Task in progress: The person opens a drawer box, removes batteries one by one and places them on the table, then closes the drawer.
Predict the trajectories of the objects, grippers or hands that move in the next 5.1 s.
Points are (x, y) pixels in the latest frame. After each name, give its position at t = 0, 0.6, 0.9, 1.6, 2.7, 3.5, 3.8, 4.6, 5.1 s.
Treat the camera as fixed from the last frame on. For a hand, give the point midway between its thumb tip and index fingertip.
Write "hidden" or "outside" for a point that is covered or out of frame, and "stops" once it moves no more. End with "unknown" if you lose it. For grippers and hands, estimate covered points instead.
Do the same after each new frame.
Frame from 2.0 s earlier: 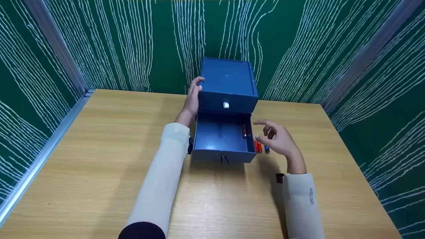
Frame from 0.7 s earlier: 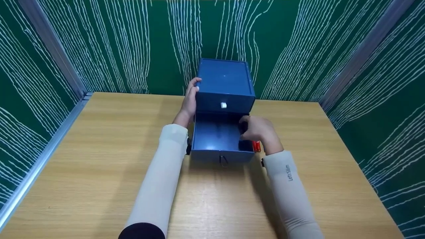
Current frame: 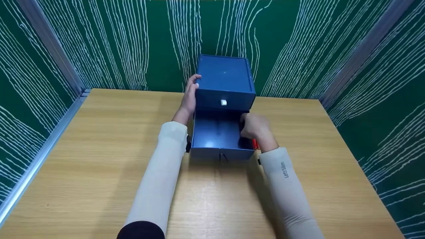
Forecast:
copper-brown battery: hidden hidden hidden (241, 122) (252, 119) (253, 130) (253, 133) hidden hidden
right hand: (252, 126) (249, 127) (248, 128) (249, 122) (259, 118) (261, 129) (260, 134) (261, 137) (258, 137)

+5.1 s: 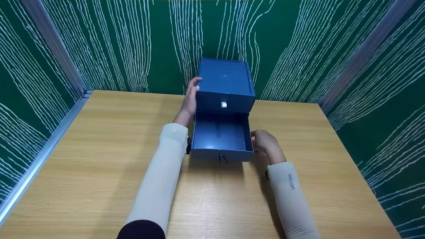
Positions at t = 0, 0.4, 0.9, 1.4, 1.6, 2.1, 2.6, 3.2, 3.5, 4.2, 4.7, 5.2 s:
right hand: (257, 140) (257, 140) (256, 139) (255, 141) (255, 141) (259, 133) (261, 125) (253, 135) (248, 143) (236, 165) (232, 166) unknown

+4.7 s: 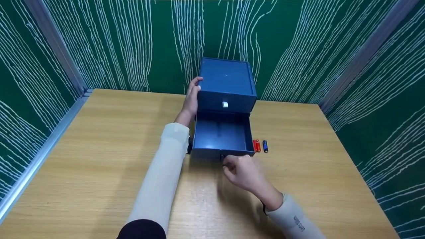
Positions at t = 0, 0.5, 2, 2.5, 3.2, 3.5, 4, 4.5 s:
blue drawer with black loop handle: (222, 137) hidden (223, 135) (222, 134) (222, 133) (222, 131) (222, 129) (222, 127)

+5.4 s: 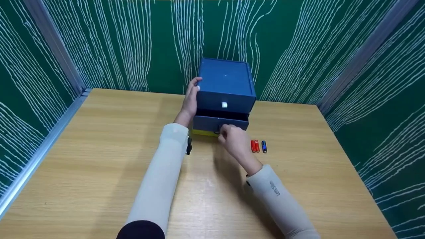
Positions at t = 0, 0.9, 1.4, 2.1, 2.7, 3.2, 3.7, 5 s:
yellow drawer: (207, 133) (207, 133) (207, 133) (207, 133) (207, 133) (207, 133) (207, 133) (217, 136)
right hand: (230, 134) (230, 129) (229, 126) (228, 127) (225, 137) (225, 139) (224, 140) (223, 149)

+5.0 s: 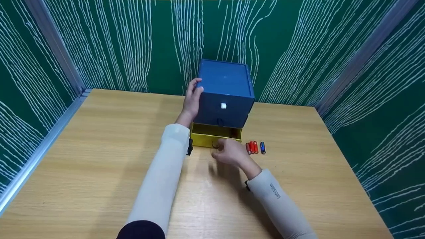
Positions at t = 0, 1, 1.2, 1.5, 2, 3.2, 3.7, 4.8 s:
right hand: (223, 150) (222, 159) (223, 160) (225, 162) (234, 150) (240, 142) stops

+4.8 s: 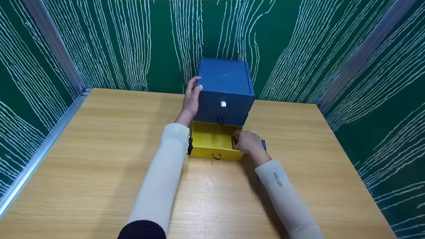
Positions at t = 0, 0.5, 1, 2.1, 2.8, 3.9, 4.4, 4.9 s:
copper-brown battery: (234, 142) (233, 142) (233, 142) (233, 140) (238, 135) (246, 132) (249, 132) (254, 131)
right hand: (242, 141) (242, 142) (243, 142) (240, 139) (244, 136) (253, 132) (255, 131) (261, 130)

